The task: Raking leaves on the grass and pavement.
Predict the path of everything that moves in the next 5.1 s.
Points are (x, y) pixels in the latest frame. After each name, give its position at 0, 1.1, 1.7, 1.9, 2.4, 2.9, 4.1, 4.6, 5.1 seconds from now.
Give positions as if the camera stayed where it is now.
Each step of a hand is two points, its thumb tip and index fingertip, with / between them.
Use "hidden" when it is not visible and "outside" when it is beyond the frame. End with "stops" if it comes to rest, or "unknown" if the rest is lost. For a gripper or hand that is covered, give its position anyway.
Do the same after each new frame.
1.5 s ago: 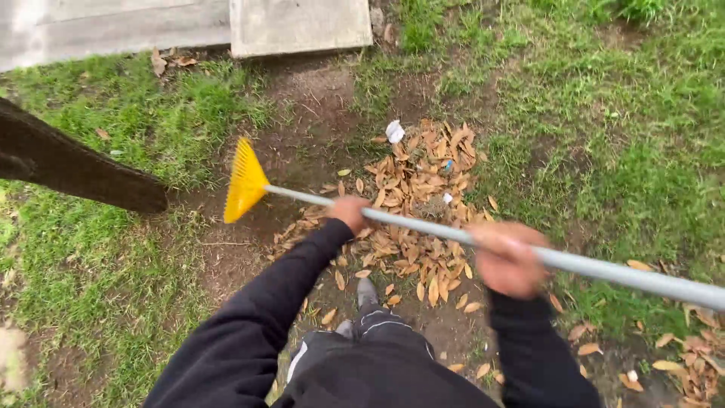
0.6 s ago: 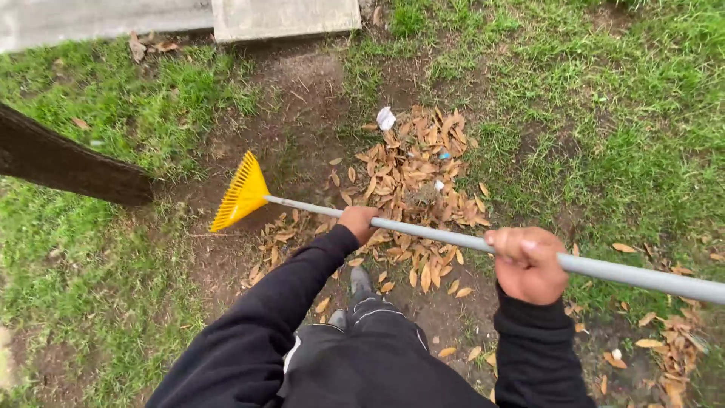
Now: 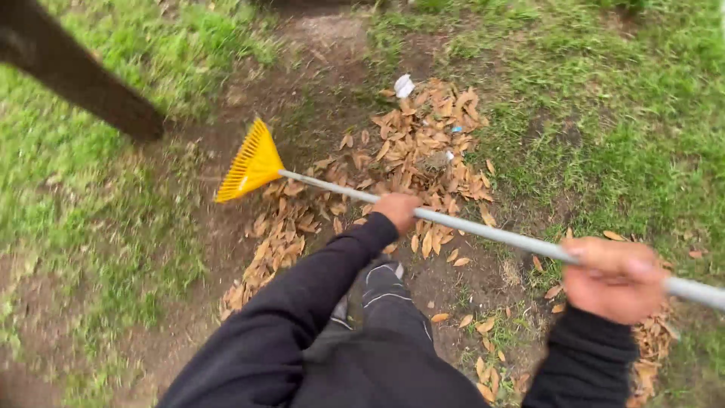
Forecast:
yellow rake with gray handle: (425, 214) (510, 248) (440, 213) (421, 212) (267, 191) (401, 156) (448, 205) (387, 211) (312, 258)
pile of dry brown leaves: (413, 159) (410, 185) (425, 131) (387, 133) (312, 129) (312, 110) (329, 188) (282, 211) (279, 243)
left hand: (419, 212)/(414, 210) (507, 250)/(497, 246) (430, 214)/(437, 211) (420, 214)/(419, 208) (284, 189)/(276, 194) (398, 163)/(397, 161) (445, 201)/(440, 201) (399, 208)/(391, 209) (323, 246)/(321, 243)

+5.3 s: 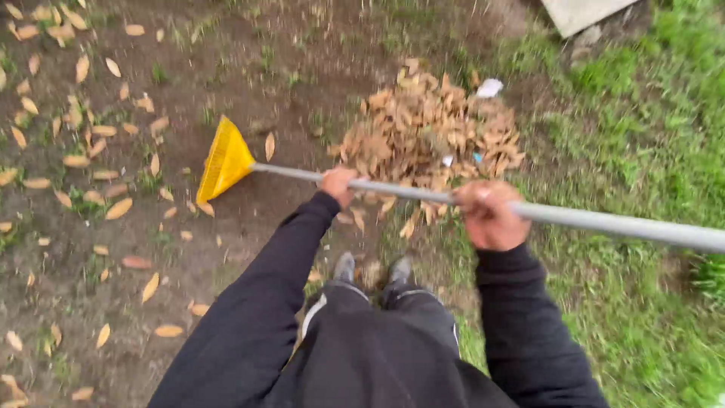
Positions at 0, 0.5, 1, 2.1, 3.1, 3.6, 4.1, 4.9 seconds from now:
yellow rake with gray handle: (368, 186) (484, 182) (458, 176) (368, 170) (394, 134) (298, 151) outside outside
pile of dry brown leaves: (425, 134) (404, 133) (376, 114) (376, 114) (376, 114) (376, 114) (376, 114) hidden
left hand: (365, 183)/(356, 187) (475, 187)/(471, 185) (444, 181)/(440, 183) (374, 178)/(363, 185) (392, 148)/(392, 151) (306, 153)/(299, 159) (180, 398)/(186, 403) outside
right hand: (488, 197)/(491, 216) outside (656, 138)/(660, 168) (488, 119)/(497, 143) (543, 63)/(547, 93) (444, 48)/(449, 77) outside/(7, 332) outside

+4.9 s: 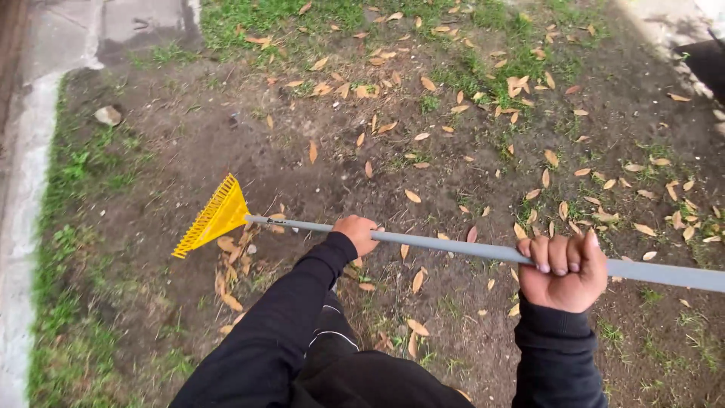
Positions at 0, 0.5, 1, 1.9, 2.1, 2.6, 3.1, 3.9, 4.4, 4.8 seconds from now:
yellow rake with gray handle: (385, 237) (412, 240) (410, 226) (369, 180) (352, 181) (329, 153) (287, 86) (296, 97) (288, 44) (288, 60)
left hand: (382, 233)/(370, 238) (407, 230)/(395, 232) (408, 223)/(396, 223) (363, 192)/(361, 187) (345, 190)/(344, 187) (332, 162)/(335, 159) (296, 108)/(295, 108) (301, 125)/(303, 124) (305, 81)/(304, 79) (304, 99)/(305, 99)
right hand: (599, 234)/(573, 272) (640, 325)/(605, 346) (610, 336)/(576, 357) (523, 284)/(494, 299) (484, 286)/(459, 298) (423, 265)/(391, 274) (320, 124)/(304, 139) (337, 134)/(318, 150) (316, 23)/(304, 37) (317, 52)/(291, 70)

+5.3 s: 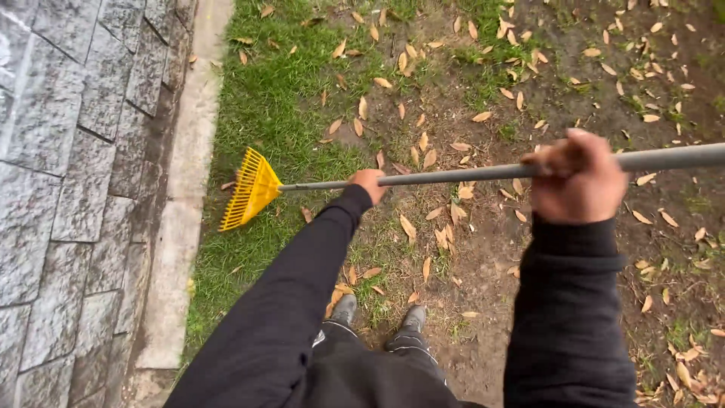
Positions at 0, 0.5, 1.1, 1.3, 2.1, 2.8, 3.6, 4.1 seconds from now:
yellow rake with gray handle: (391, 180) (360, 181) (404, 181) (457, 204) (478, 201) (438, 213) (461, 196) (539, 193)
left hand: (388, 184)/(383, 184) (359, 184)/(354, 183) (391, 186)/(384, 187) (446, 207)/(435, 207) (453, 206)/(441, 204) (398, 210)/(391, 210) (430, 196)/(415, 192) (499, 191)/(493, 191)
right hand: (583, 129)/(583, 160) (499, 138)/(498, 159) (565, 134)/(566, 159) (718, 151)/(718, 189) (677, 164)/(675, 186) (578, 214)/(577, 228) (634, 180)/(618, 209) outside

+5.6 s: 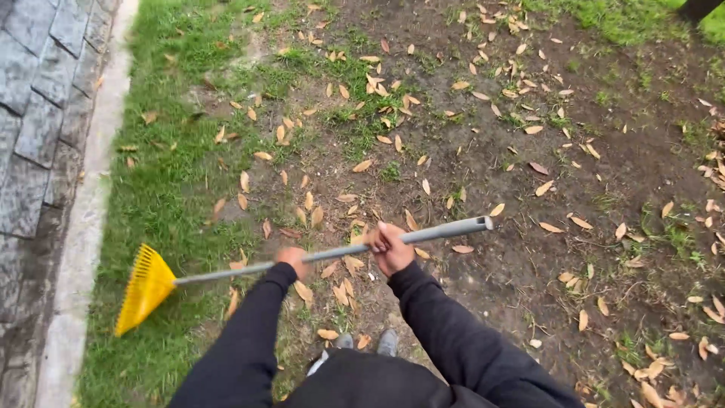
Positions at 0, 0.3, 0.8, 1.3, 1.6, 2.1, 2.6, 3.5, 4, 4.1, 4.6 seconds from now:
yellow rake with gray handle: (317, 256) (380, 267) (294, 245) (368, 211) (395, 231) (346, 249) (408, 221) (363, 198) (282, 211) (300, 198) (264, 195)
left hand: (308, 262)/(304, 264) (381, 275)/(371, 273) (291, 253)/(287, 254) (365, 221)/(361, 222) (390, 244)/(381, 244) (340, 253)/(335, 256) (408, 231)/(400, 231) (366, 210)/(359, 215) (284, 222)/(278, 219) (303, 211)/(300, 212) (267, 211)/(263, 213)
right hand: (387, 224)/(390, 244) (487, 232)/(489, 257) (380, 205)/(382, 226) (461, 159)/(468, 181) (522, 177)/(525, 204) (429, 211)/(437, 229) (562, 153)/(560, 187) (481, 117)/(488, 150) (341, 162)/(344, 177) (362, 139)/(370, 157) (340, 140)/(347, 159)

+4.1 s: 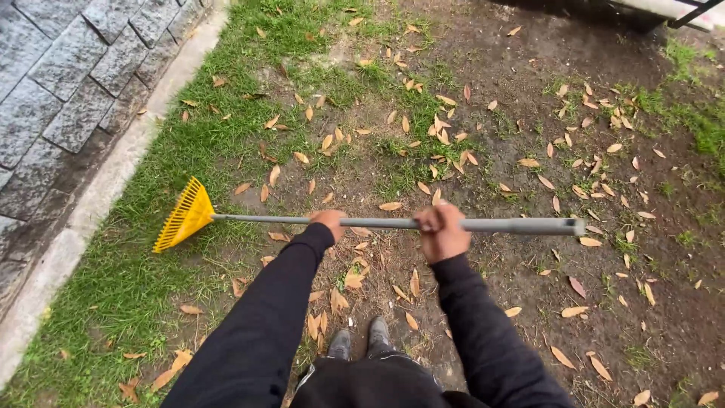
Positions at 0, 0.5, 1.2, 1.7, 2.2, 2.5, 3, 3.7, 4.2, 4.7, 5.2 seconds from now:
yellow rake with gray handle: (351, 222) (319, 206) (367, 192) (300, 191) (346, 195) (286, 198) (384, 198) (353, 178) (319, 180) (399, 182) (444, 191)
left hand: (348, 227)/(345, 227) (315, 215)/(310, 214) (371, 206)/(363, 207) (296, 203)/(293, 197) (344, 207)/(340, 206) (292, 200)/(284, 199) (380, 207)/(372, 204) (358, 182)/(343, 187) (316, 192)/(311, 188) (400, 187)/(387, 194) (434, 202)/(431, 200)
right hand: (441, 201)/(442, 223) (418, 192)/(416, 213) (492, 157)/(490, 185) (369, 178)/(371, 198) (471, 170)/(466, 198) (357, 187)/(360, 206) (518, 170)/(515, 199) (429, 150)/(429, 176) (395, 165)/(393, 186) (527, 135)/(526, 157) (603, 161)/(596, 192)

